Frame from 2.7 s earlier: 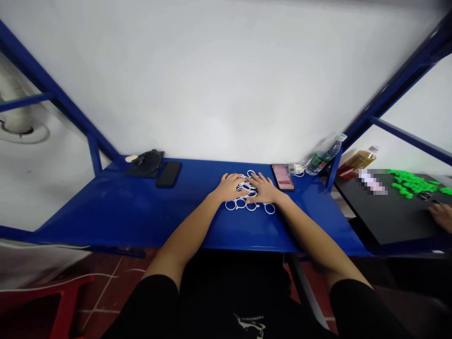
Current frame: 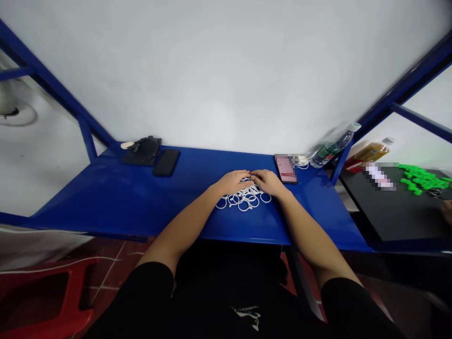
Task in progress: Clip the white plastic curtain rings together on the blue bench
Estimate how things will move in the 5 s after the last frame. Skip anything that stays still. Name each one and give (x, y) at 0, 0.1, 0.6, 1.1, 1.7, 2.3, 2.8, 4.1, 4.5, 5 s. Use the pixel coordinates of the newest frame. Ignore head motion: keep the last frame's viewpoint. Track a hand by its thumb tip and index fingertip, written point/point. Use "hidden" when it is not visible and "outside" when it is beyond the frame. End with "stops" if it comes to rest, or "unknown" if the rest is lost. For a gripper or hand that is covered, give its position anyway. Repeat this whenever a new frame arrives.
white plastic curtain ring: hidden hidden hidden (255, 177) (251, 177) (248, 175) (241, 161) (237, 155) stops
left hand: (253, 183)/(254, 177) (253, 181)/(253, 176) (253, 181)/(254, 180) (248, 171)/(249, 170) (246, 176)/(250, 174) (241, 174)/(246, 176) (234, 161)/(234, 161) (244, 173)/(243, 171) (242, 174)/(239, 178) (242, 169)/(245, 172)

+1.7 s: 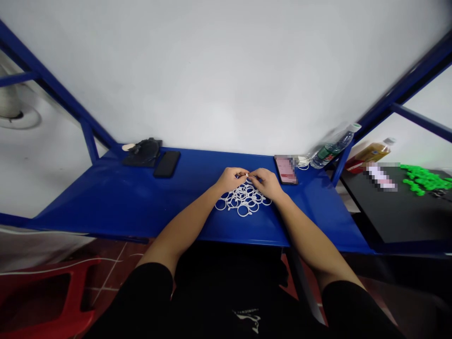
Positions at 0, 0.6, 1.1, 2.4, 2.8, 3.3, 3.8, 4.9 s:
white plastic curtain ring: (249, 177) (246, 175) (239, 161) (235, 155) stops
white plastic curtain ring: hidden hidden (242, 178) hidden (240, 175) (243, 173) (248, 174) (240, 161)
left hand: (245, 176)/(249, 174) (241, 174)/(245, 176) (234, 161)/(234, 161) (244, 173)/(243, 171) (242, 174)/(239, 178) (242, 170)/(245, 172) (246, 170)/(249, 174) (240, 167)/(239, 167)
right hand: (249, 177)/(247, 177) (248, 178)/(245, 179) (252, 174)/(250, 169) (251, 176)/(248, 175) (250, 177)/(248, 176) (249, 176)/(248, 170) (247, 179)/(248, 179) (256, 171)/(254, 163)

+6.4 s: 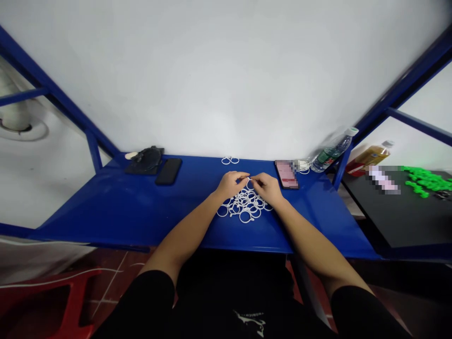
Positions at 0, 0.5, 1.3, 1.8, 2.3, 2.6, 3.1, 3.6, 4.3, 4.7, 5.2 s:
white plastic curtain ring: (250, 184) (247, 183) (214, 165) (218, 160) stops
white plastic curtain ring: hidden hidden hidden hidden hidden (227, 191) (248, 180) (247, 181) (246, 182) (247, 182) (208, 163)
left hand: (247, 179)/(250, 177) (243, 181)/(246, 181) (211, 166)/(210, 165) (223, 169)/(220, 164) (234, 184)/(236, 181) (225, 188)/(229, 185) (244, 178)/(250, 175) (245, 179)/(248, 177) (243, 180)/(245, 181) (240, 179)/(247, 180) (212, 168)/(212, 163)

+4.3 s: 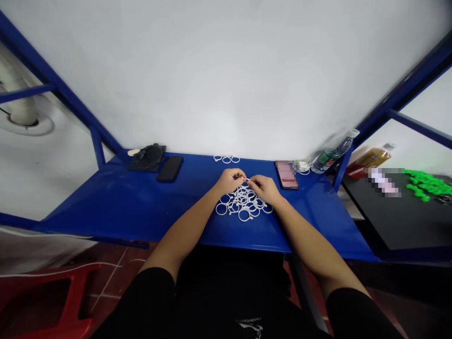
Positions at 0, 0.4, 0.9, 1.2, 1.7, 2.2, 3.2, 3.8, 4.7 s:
white plastic curtain ring: (246, 180) (246, 180) (209, 161) stops
white plastic curtain ring: hidden hidden hidden hidden (241, 188) (244, 181) (250, 178) (250, 179) (219, 164)
left hand: (243, 179)/(245, 180) (240, 178)/(246, 179) (212, 166)/(213, 161) (218, 164)/(217, 159) (238, 185)/(237, 187) (245, 172)/(246, 175) (247, 179)/(252, 176) (245, 178)/(250, 177) (223, 168)/(220, 164)
right hand: (248, 182)/(249, 184) (249, 181)/(249, 183) (249, 182)/(247, 181) (250, 182)/(247, 182) (247, 186)/(245, 184) (242, 190)/(246, 186) (254, 181)/(257, 186) (252, 180)/(252, 181) (249, 183)/(247, 182)

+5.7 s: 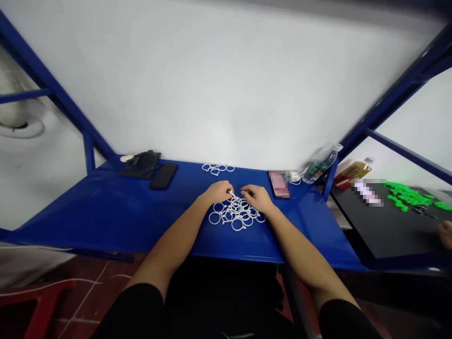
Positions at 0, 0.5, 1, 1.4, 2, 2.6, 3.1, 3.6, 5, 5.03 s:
white plastic curtain ring: (233, 196) (239, 189) (242, 192) (242, 186) (224, 173) stops
white plastic curtain ring: hidden hidden hidden hidden (237, 192) (236, 192) (240, 190) (243, 192) (233, 173) (233, 173)
left hand: (230, 194)/(233, 194) (240, 190)/(240, 193) (243, 194)/(238, 199) (241, 187)/(240, 190) (236, 187)/(237, 179) (238, 193)/(238, 189) (239, 189)/(240, 191) (243, 192)/(242, 193) (238, 188)/(239, 183) (238, 188)/(239, 183)
right hand: (242, 192)/(240, 191) (242, 191)/(239, 187) (247, 194)/(244, 193) (247, 188)/(242, 181) (244, 190)/(240, 187) (244, 190)/(240, 188) (244, 191)/(240, 188) (249, 192)/(244, 194) (244, 190)/(239, 187) (244, 191)/(239, 187)

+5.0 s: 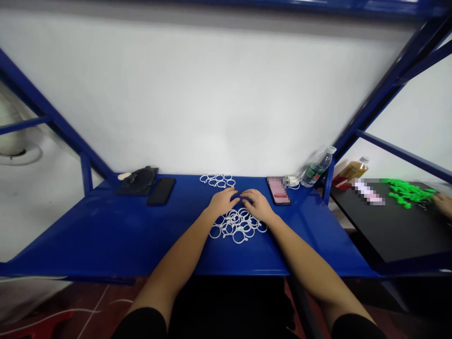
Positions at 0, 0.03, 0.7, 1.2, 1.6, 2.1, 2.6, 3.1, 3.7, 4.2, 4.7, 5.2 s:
white plastic curtain ring: hidden hidden (237, 208) (237, 198) (246, 199) (250, 199) (250, 199) (249, 199) (251, 190) (239, 185) stops
left hand: (238, 197)/(239, 192) (238, 198)/(238, 193) (237, 202)/(235, 206) (233, 194)/(236, 190) (240, 196)/(238, 202) (240, 198)/(238, 204) (240, 197)/(242, 199) (242, 199)/(244, 200) (239, 196)/(240, 188) (241, 203)/(243, 200) (240, 204)/(242, 200) (237, 209)/(237, 211)
right hand: (244, 200)/(239, 197) (244, 200)/(239, 197) (243, 204)/(237, 202) (239, 206)/(238, 198) (247, 196)/(244, 200) (247, 199)/(244, 203) (247, 198)/(245, 202) (249, 201)/(245, 204) (251, 193)/(245, 185) (246, 196)/(243, 193) (244, 189)/(240, 184) (246, 205)/(241, 200)

